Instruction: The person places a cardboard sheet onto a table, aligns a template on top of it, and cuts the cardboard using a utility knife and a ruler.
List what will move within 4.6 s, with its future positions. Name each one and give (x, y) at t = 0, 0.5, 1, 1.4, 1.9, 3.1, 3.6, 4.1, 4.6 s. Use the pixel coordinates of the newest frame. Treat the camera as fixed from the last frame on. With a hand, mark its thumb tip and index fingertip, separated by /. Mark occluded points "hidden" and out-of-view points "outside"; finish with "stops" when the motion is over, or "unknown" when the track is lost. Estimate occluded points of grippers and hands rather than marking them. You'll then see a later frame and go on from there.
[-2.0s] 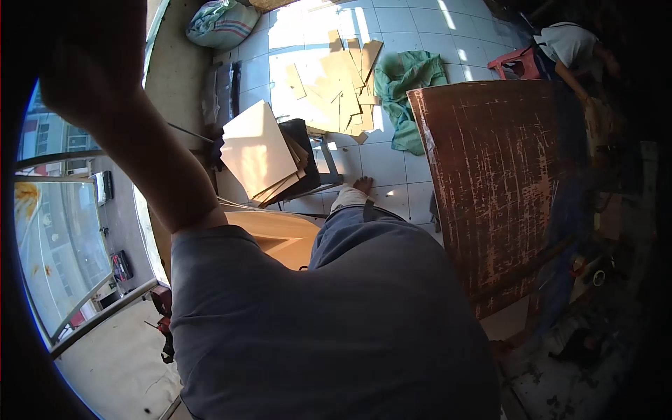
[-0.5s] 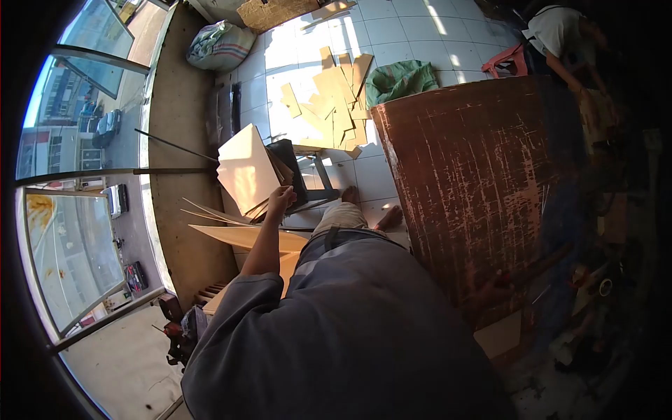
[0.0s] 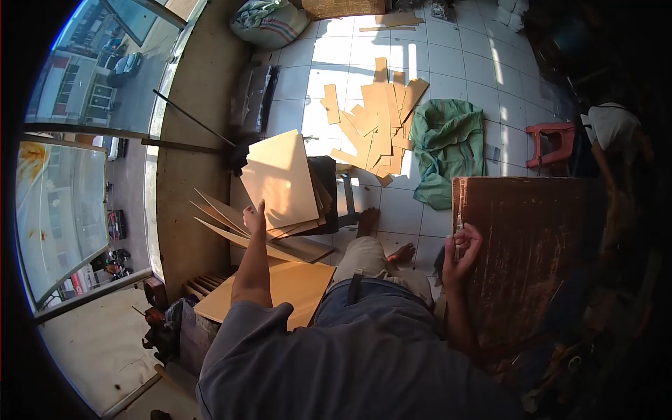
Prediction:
stack of cut cardboard pieces: (281, 184) (281, 181) (287, 179) (307, 182) (298, 179) (326, 180) (455, 202) (544, 320) (544, 321)
left hand: (264, 200)/(250, 206) (255, 192)/(264, 196) (262, 189)/(268, 194) (286, 185)/(274, 189) (268, 186)/(270, 196) (299, 186)/(304, 191) (409, 196)/(405, 164) (536, 305)/(555, 278) (531, 311)/(547, 294)
right hand: (448, 240)/(463, 227) (298, 176)/(320, 167) (300, 178)/(306, 179) (324, 186)/(329, 186) (313, 184)/(319, 181) (342, 191)/(351, 182) (459, 275)/(469, 250) (513, 347)/(526, 342) (515, 352)/(528, 348)

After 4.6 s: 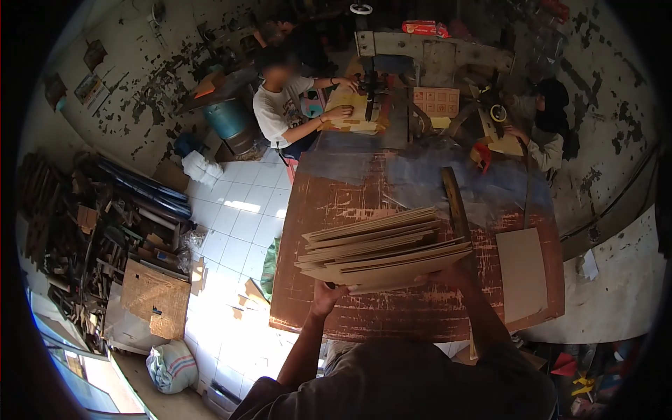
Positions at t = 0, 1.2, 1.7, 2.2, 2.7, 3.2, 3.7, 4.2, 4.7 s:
stack of cut cardboard pieces: (380, 252) (389, 268) (387, 271) (381, 269) (384, 266) (387, 260) stops
left hand: (352, 285)/(342, 263) (333, 309)/(317, 271) (343, 298)/(334, 279) (346, 300)/(337, 286) (354, 300)/(348, 282) (358, 290)/(348, 274) (357, 293)/(351, 278) (355, 292)/(349, 277) (354, 293)/(352, 289)
right hand: (418, 280)/(424, 255) (430, 281)/(437, 249) (424, 287)/(432, 249) (420, 291)/(429, 250) (429, 296)/(435, 248) (430, 294)/(447, 224) (433, 285)/(428, 235) (438, 282)/(441, 232) (415, 284)/(419, 270)

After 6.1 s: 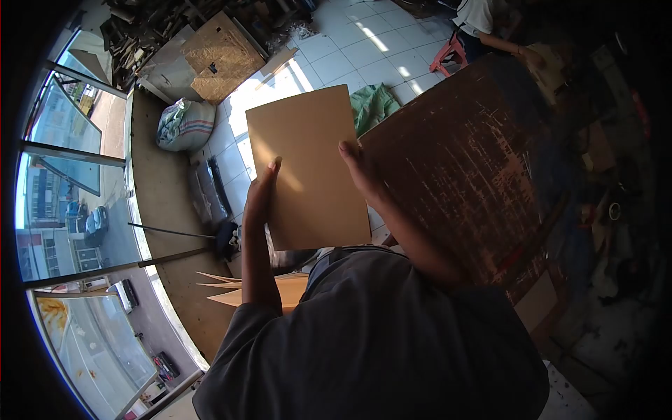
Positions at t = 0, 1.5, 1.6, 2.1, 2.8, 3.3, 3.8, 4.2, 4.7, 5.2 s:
stack of cut cardboard pieces: (309, 168) (310, 190) (306, 185) (234, 170) (218, 188) (241, 190) stops
left hand: (273, 161)/(282, 170) (265, 204)/(282, 197) (263, 202)/(282, 193) (211, 194)/(216, 178) (207, 214)/(227, 226) (256, 182)/(264, 200) (296, 169)/(294, 178) (302, 176)/(302, 185) (348, 131)/(347, 137) (362, 145)/(368, 144)
right hand: (344, 144)/(339, 156) (308, 153)/(314, 163) (313, 147)/(315, 156) (414, 162)/(396, 163) (403, 139)/(388, 143) (421, 161)/(406, 159) (451, 175)/(437, 169) (466, 184)/(459, 179) (475, 210)/(473, 209) (462, 231)/(473, 217)

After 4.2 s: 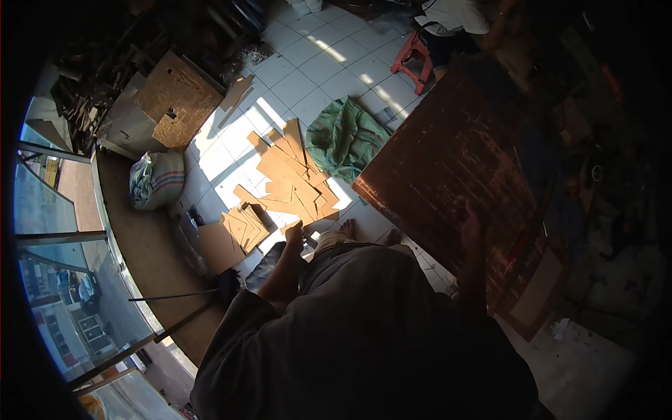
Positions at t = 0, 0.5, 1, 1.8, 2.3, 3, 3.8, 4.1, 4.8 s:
left hand: (301, 218)/(303, 227) (347, 171)/(345, 174) (362, 180)/(367, 177) (365, 174)/(366, 175) (362, 178)/(370, 175) (303, 264)/(306, 270) (306, 272)/(308, 276) (305, 271)/(305, 277) (325, 236)/(324, 238)
right hand: (473, 202)/(464, 197) (482, 220)/(479, 218) (474, 241)/(481, 226) (476, 240)/(482, 227) (475, 239)/(479, 228) (466, 228)/(468, 221) (461, 227)/(469, 220) (461, 228)/(473, 220) (462, 230)/(476, 220)

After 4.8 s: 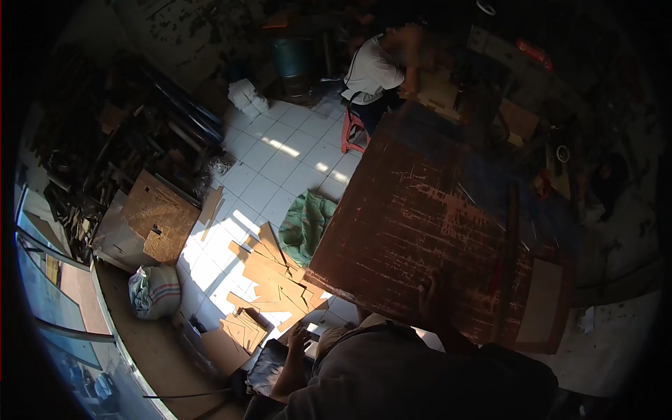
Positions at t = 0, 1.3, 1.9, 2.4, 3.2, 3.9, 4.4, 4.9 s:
left hand: (303, 327)/(305, 328) (287, 321)/(287, 321) (290, 329)/(289, 328) (310, 374)/(305, 375) (311, 414)/(300, 412) (319, 418)/(313, 409) (330, 411)/(326, 413) outside
right hand: (423, 288)/(434, 273) (428, 286)/(437, 273) (425, 287)/(435, 274) (412, 277)/(417, 256) (407, 274)/(416, 248) (409, 271)/(418, 246) (408, 276)/(417, 251) unknown

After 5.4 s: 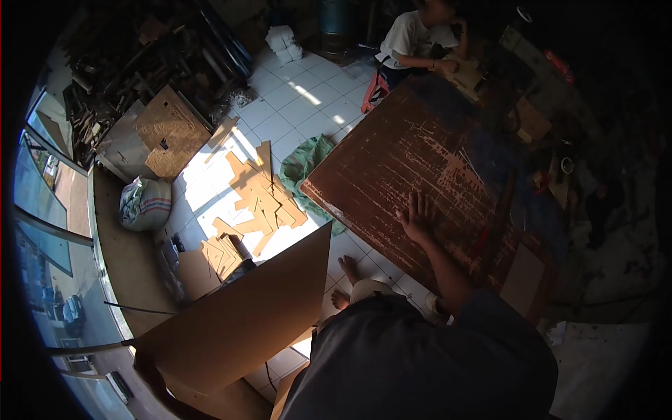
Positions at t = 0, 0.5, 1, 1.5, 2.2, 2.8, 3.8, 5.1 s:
large cardboard sheet: (247, 320) (172, 299) (139, 156) (209, 101) (374, 151) (389, 187) (390, 189) (382, 194)

